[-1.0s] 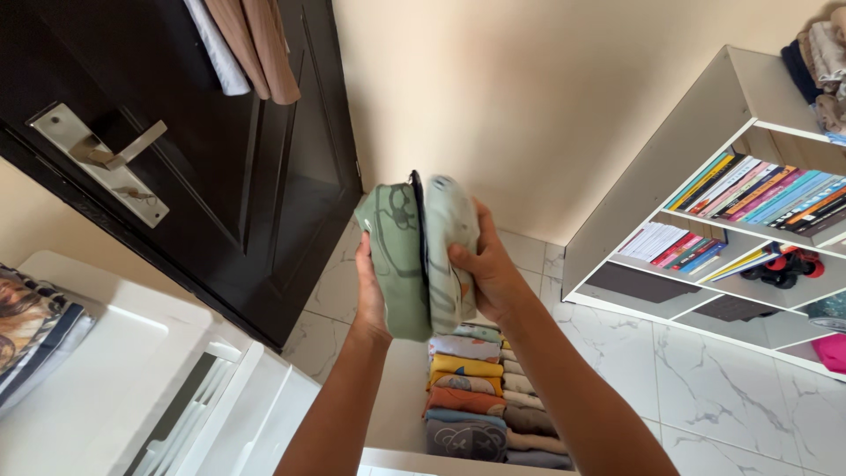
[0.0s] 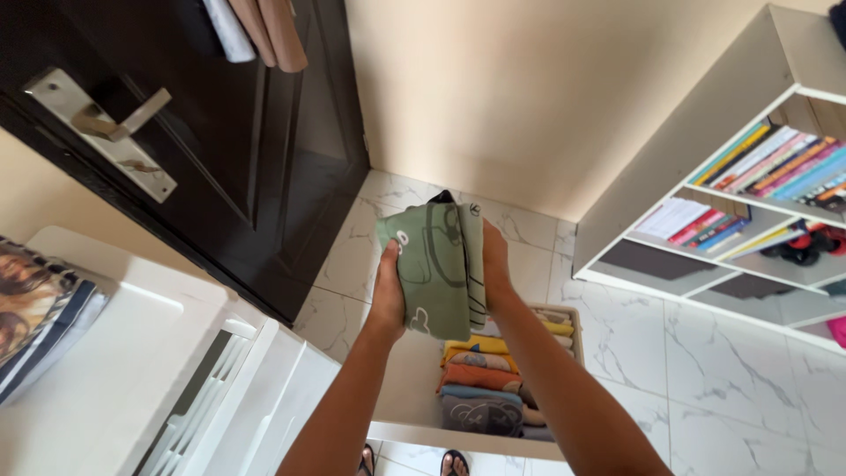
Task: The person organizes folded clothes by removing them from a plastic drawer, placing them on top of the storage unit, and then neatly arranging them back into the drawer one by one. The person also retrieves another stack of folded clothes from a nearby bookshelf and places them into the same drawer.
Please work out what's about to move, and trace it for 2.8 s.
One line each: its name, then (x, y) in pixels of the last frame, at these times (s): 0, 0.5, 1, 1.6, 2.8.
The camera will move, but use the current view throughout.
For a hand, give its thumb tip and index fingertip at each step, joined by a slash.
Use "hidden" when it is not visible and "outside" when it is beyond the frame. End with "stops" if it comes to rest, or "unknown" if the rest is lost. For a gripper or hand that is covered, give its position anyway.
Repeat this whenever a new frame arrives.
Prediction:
stack of folded green clothes: (434, 267) (417, 306) (410, 323) (406, 308) (404, 317)
left hand: (390, 244)/(416, 246) (398, 313)/(409, 318) (399, 344)/(409, 347) (385, 323)/(404, 312) (394, 319)/(395, 286)
right hand: (470, 220)/(463, 231) (426, 316)/(421, 271) (421, 321)/(401, 294) (409, 317)/(405, 281) (413, 339)/(411, 289)

